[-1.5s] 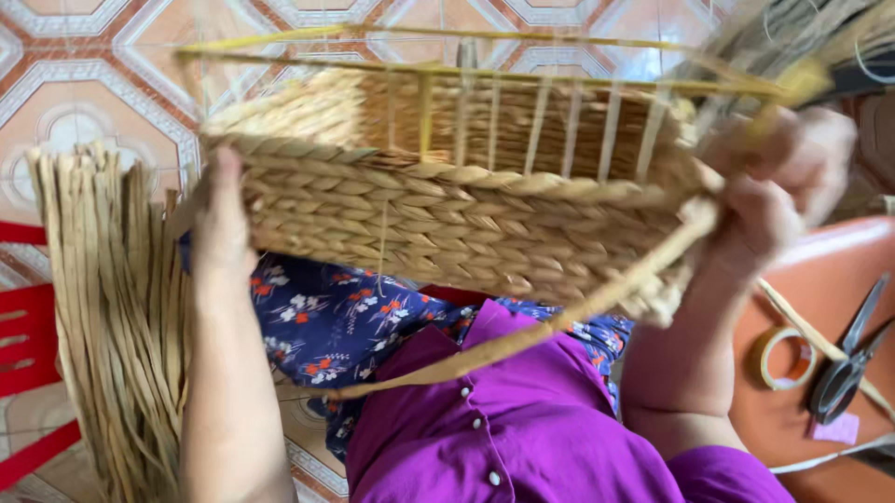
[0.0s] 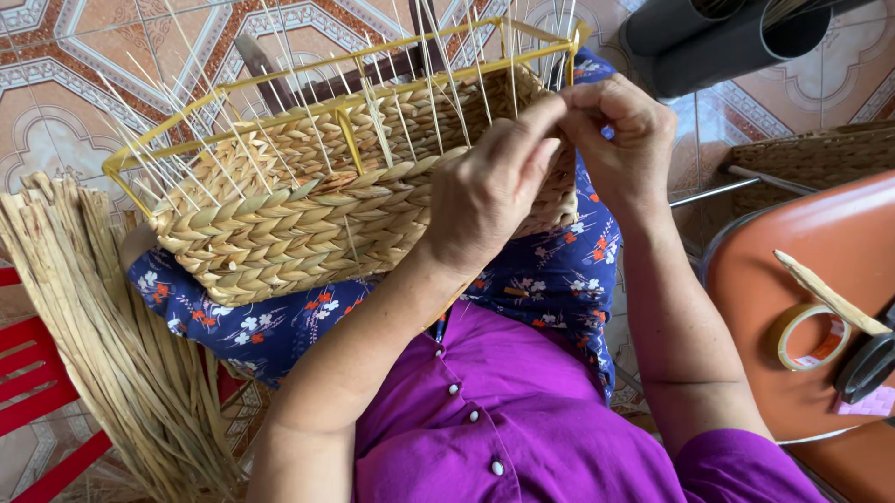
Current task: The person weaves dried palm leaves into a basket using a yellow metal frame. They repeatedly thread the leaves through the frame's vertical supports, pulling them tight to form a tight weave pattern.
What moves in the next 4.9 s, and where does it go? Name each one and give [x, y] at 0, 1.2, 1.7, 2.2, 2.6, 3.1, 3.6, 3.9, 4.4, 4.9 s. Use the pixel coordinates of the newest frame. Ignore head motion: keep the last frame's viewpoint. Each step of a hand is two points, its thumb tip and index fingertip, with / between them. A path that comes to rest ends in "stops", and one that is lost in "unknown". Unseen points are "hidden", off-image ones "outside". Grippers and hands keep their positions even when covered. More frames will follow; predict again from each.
woven basket with yellow metal frame: [357, 182] [588, 156] [628, 174] [628, 174] [628, 174] [628, 174] [364, 169] stops
dried palm leaf strip: [454, 298] [639, 266] [595, 294] [595, 294] [595, 294] [595, 294] [595, 294] [595, 294] [485, 266] [530, 144]
dried palm leaf strip: hidden hidden hidden [187, 37] [258, 265] [352, 245] [358, 235] [357, 225] [296, 206] [314, 234]
left hand: [552, 141]/[543, 117] [718, 200]/[720, 177] [245, 69]/[247, 67] [187, 61]/[177, 41] [416, 264]/[423, 227] [561, 172]/[564, 145] [557, 132]/[545, 126] [556, 130]/[545, 113] [545, 129]/[533, 120] [506, 159]/[507, 133]
right hand: [559, 115]/[561, 103] [827, 214]/[817, 209] unknown

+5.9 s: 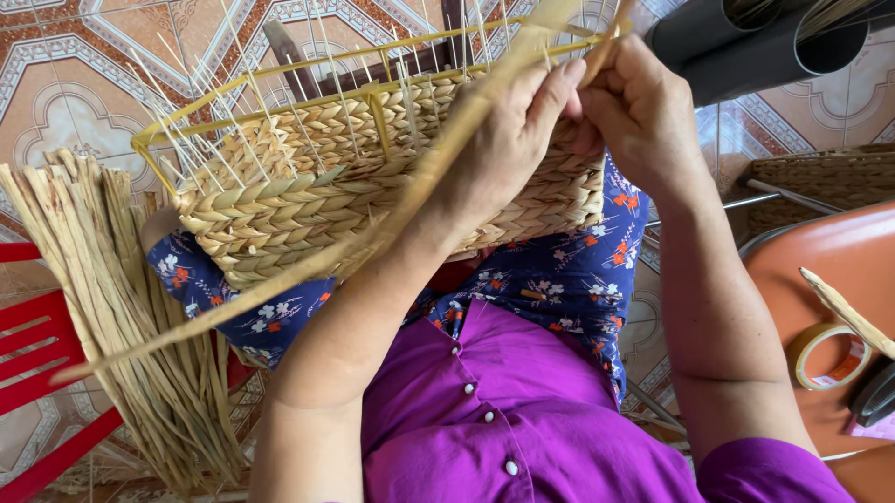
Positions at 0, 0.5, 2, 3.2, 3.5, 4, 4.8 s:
woven basket with yellow metal frame: [385, 161] [387, 161] [392, 164] [390, 159] [391, 162] [397, 160] [403, 161]
dried palm leaf strip: [604, 49] [340, 159] hidden [394, 253] [223, 250] [300, 177] [429, 56]
dried palm leaf strip: [322, 263] [334, 275] [437, 44] [309, 232] [292, 244] [384, 198] [328, 285]
left hand: [574, 83]/[572, 86] [471, 133]/[462, 122] [519, 133]/[503, 112] [311, 266]/[284, 236] [481, 237]/[459, 186] [256, 248]/[293, 225] [500, 125]/[510, 126]
right hand: [577, 89]/[579, 85] [571, 98]/[576, 92] [544, 118]/[551, 104] [525, 106]/[541, 102] [543, 87]/[547, 82] [522, 153]/[509, 119] [520, 107]/[520, 98]

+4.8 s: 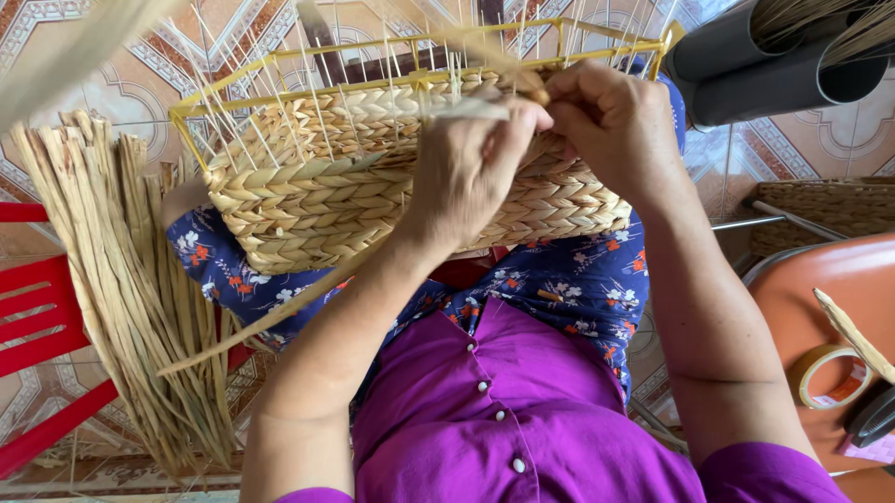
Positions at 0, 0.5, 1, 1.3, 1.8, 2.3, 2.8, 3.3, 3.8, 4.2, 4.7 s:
dried palm leaf strip: [468, 49] [310, 204] [264, 221] [319, 192] [304, 247] [310, 261] [300, 68] [374, 186] [312, 210] [412, 148] [358, 158]
dried palm leaf strip: [343, 272] [312, 323] [288, 105] [539, 40] [344, 75] [321, 209] [216, 224] [283, 283] [276, 283] [235, 250] [340, 313]
left hand: [534, 124]/[543, 126] [469, 179]/[452, 139] [494, 154]/[475, 134] [521, 96]/[517, 102] [475, 140]/[485, 93] [455, 181]/[453, 154] [479, 129]/[444, 129] [489, 143]/[479, 149] [450, 181]/[458, 132] [399, 176]/[385, 183] [437, 191]/[451, 132]
right hand: [550, 108]/[551, 99] [539, 109]/[549, 101] [518, 130]/[519, 113] [546, 111]/[546, 93] [520, 115]/[511, 103] [539, 93]/[542, 87] [501, 120]/[505, 105] [499, 117]/[492, 108] [504, 100]/[512, 87] [468, 160]/[463, 131] [475, 141]/[478, 126]

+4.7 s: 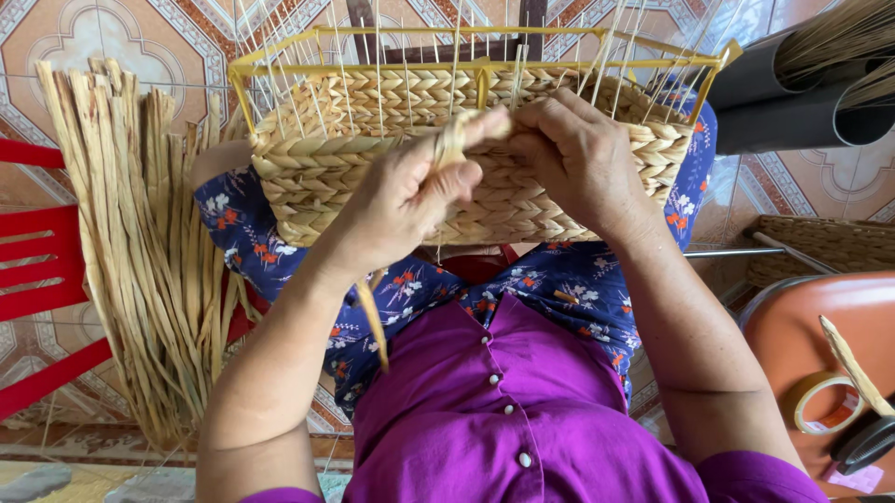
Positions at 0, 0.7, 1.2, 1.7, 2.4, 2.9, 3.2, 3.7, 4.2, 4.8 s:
dried palm leaf strip: [399, 143] [322, 149] [369, 190] [411, 227] [445, 242] [496, 156] [435, 132] [491, 41] [521, 43] [464, 112]
dried palm leaf strip: [366, 293] [456, 95] [342, 199] [332, 19] [284, 183] [327, 170] [393, 151] [409, 191] [420, 222] [426, 240]
left hand: [481, 181]/[500, 125] [454, 131]/[453, 69] [492, 138]/[481, 137] [418, 89]/[392, 83] [464, 145]/[452, 128] [475, 169]/[464, 137] [403, 121]/[403, 118] [476, 158]/[466, 138] [475, 99]/[481, 85] [444, 133]/[437, 154]
right hand: [516, 139]/[521, 124] [515, 140]/[519, 131] [518, 132]/[520, 129] [520, 123]/[531, 111] [520, 124]/[510, 113] [537, 90]/[530, 88] [487, 145]/[485, 117] [510, 108]/[520, 85] [496, 141]/[493, 127] [642, 135]/[629, 117]

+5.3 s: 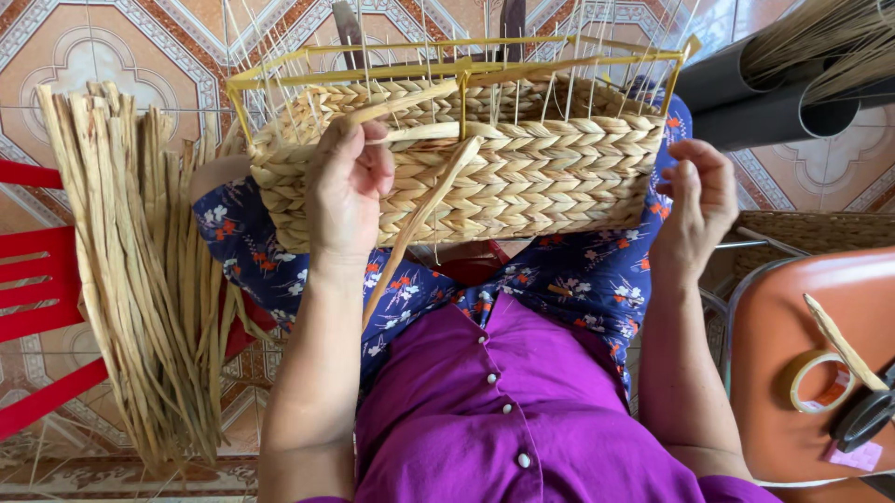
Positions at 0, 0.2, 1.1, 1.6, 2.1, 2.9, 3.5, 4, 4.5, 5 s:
woven basket with yellow metal frame: [459, 147] [460, 147] [502, 147] [514, 142] [493, 146] [496, 140] [484, 144] [492, 141] [487, 141] [481, 141]
dried palm leaf strip: [420, 98] [452, 120] [369, 200] [398, 197] hidden hidden hidden hidden hidden hidden
dried palm leaf strip: [413, 228] [413, 228] [413, 228] [413, 228] [380, 169] [348, 113] [275, 203] [217, 213] [232, 240] [231, 262]
left hand: [351, 131]/[378, 135] [405, 171]/[416, 175] [376, 254]/[314, 203] [463, 272]/[429, 201] [408, 182]/[405, 158] [472, 151]/[460, 135] [423, 177]/[422, 164] [439, 137]/[430, 146] [414, 171]/[404, 159] [401, 184]/[407, 154]
right hand: [687, 159]/[684, 146] [650, 150]/[659, 129] [681, 138]/[691, 118] [694, 139]/[706, 125] [489, 160]/[482, 122] [482, 121]/[474, 113] [469, 112]/[473, 93] [461, 129]/[466, 121] [445, 146]/[438, 139] [455, 115]/[452, 103]

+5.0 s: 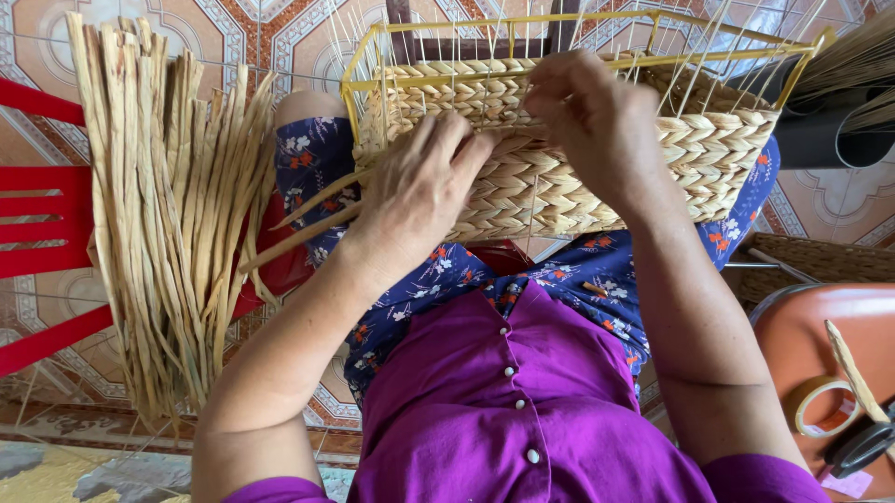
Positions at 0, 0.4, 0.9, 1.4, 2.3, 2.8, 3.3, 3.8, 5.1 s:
woven basket with yellow metal frame: [559, 131] [565, 133] [561, 132] [562, 130] [561, 134] [562, 132] [559, 133] [541, 141] [544, 139]
dried palm leaf strip: hidden hidden hidden hidden hidden hidden hidden [391, 169] [307, 237]
dried palm leaf strip: [336, 221] [286, 213] [380, 50] [416, 288] [441, 159] [308, 219] [428, 169] [369, 240] [327, 251]
left hand: [467, 164]/[481, 133] [486, 128]/[452, 120] [510, 164]/[491, 152] [497, 150]/[501, 125] [422, 169]/[428, 174] [468, 118]/[464, 118] [421, 148]/[410, 130] [335, 182]/[335, 181] [235, 54]/[226, 56]
right hand: [536, 100]/[535, 87] [497, 123]/[500, 116] [510, 114]/[514, 106] [491, 121]/[491, 115] [469, 149]/[467, 126] [487, 118]/[491, 113] [463, 132]/[464, 120] [466, 125]/[476, 121] [557, 156]/[562, 120]

